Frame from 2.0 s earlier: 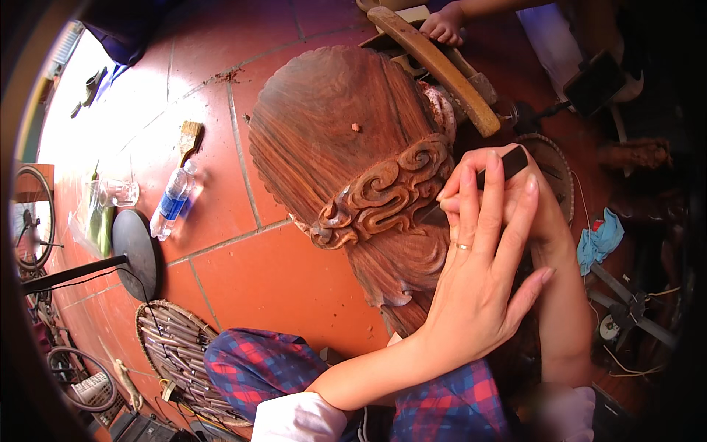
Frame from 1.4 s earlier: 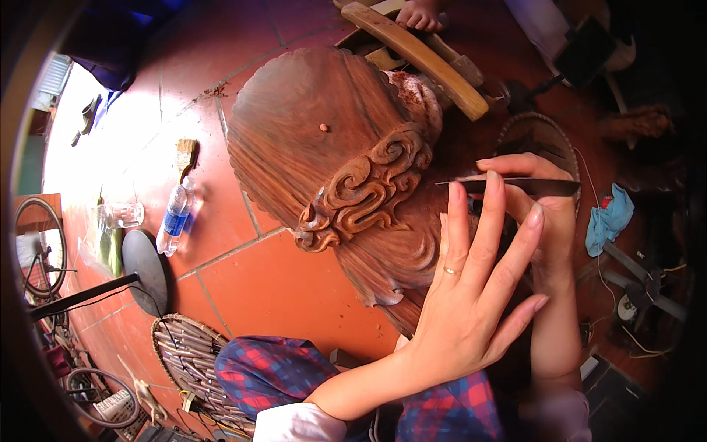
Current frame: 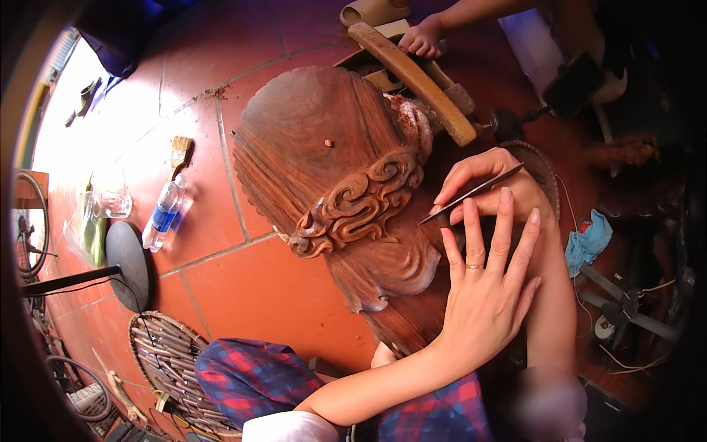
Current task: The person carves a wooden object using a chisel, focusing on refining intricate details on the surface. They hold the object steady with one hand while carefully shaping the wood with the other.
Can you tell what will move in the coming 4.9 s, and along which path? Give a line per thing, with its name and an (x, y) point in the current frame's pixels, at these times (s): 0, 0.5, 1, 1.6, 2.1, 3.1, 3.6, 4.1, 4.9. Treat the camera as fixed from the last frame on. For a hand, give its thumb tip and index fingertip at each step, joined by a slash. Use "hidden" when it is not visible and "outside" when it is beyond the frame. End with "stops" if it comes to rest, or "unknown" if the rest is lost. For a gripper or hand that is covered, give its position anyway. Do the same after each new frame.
flat dark metal carving blade: (472, 193) (467, 206) (463, 200) (477, 196) (483, 205) (465, 197) (461, 185) (527, 177) (468, 214)
left hand: (535, 280)/(537, 217) (538, 275)/(534, 207) (532, 265)/(519, 195) (537, 270)/(525, 197) (528, 269)/(523, 201) (526, 270)/(513, 194) (519, 264)/(506, 190) (468, 327)/(485, 273) (524, 321)/(533, 254)
right hand: (460, 210)/(443, 197) (447, 223)/(443, 210) (441, 222)/(438, 210) (445, 220)/(442, 210) (453, 219)/(450, 213) (436, 218)/(435, 211) (434, 208)/(432, 204) (539, 175)/(517, 156) (440, 234)/(435, 222)

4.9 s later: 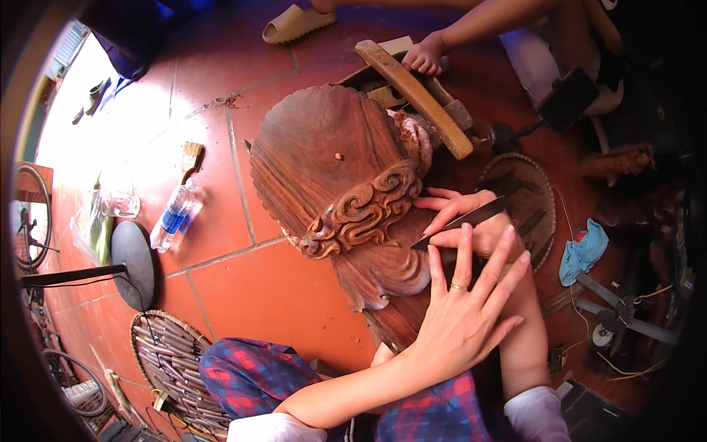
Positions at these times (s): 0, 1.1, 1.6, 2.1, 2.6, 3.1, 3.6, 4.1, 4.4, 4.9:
flat dark metal carving blade: (460, 222) (465, 205) (451, 191) (443, 187) (450, 188) (465, 204) (453, 213) stops
left hand: (515, 321)/(520, 257) (523, 275)/(507, 200) (521, 271)/(503, 197) (513, 266)/(488, 190) (512, 259)/(495, 186) (521, 276)/(515, 213) (513, 275)/(510, 206) (513, 267)/(503, 197) (515, 273)/(508, 202) (513, 274)/(500, 199)
right hand: (434, 240)/(430, 229) (439, 219)/(431, 221) (433, 216)/(425, 217) (431, 222)/(422, 220) (430, 211)/(430, 207) (445, 228)/(439, 221) (445, 221)/(437, 214) (441, 220)/(432, 212) (447, 211)/(433, 204) (449, 210)/(433, 205)

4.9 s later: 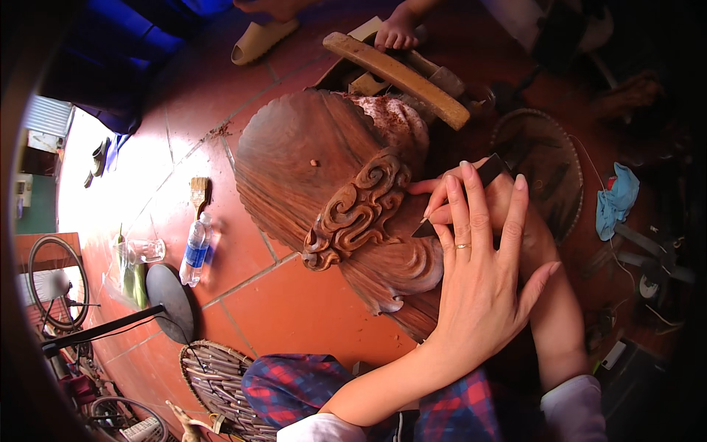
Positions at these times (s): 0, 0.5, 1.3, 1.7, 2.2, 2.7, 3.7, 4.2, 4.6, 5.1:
flat dark metal carving blade: (458, 197) (455, 193) (467, 211) (455, 199) (452, 194) (473, 175) (446, 228) (455, 224) (517, 195) (535, 165)
left hand: (540, 249)/(506, 165) (528, 236)/(494, 154) (507, 303)/(500, 240) (507, 289)/(491, 213) (500, 286)/(488, 206) (525, 290)/(517, 212) (494, 307)/(470, 238) (503, 310)/(480, 237) (531, 330)/(526, 259) (498, 266)/(478, 215)
right hand: (452, 189)/(435, 186) (450, 188)/(431, 182) (436, 216)/(435, 207) (421, 209)/(419, 197) (419, 202)/(421, 195) (444, 170)/(447, 182) (416, 231)/(422, 221) (418, 230)/(428, 219) (499, 179)/(487, 175) (537, 146)/(505, 139)

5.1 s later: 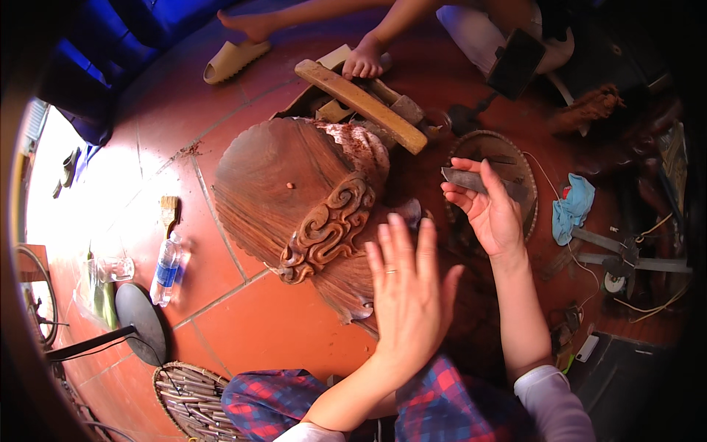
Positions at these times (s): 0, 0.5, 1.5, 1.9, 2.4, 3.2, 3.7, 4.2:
flat dark metal carving blade: (484, 183) (436, 229) (430, 213) (429, 228) (425, 225) (439, 226) (466, 217) (506, 186)
left hand: (455, 272)/(433, 229) (494, 276)/(473, 222) (491, 267)/(459, 201) (490, 273)/(451, 208) (490, 260)/(442, 192) (497, 269)/(460, 202) (504, 276)/(480, 201) (491, 372)/(494, 325)
right hand: (486, 166)/(457, 162) (415, 234)/(409, 228) (423, 223)/(413, 211) (435, 221)/(419, 191) (443, 231)/(415, 189) (457, 221)/(430, 196) (460, 213)/(454, 198) (506, 178)/(495, 162)

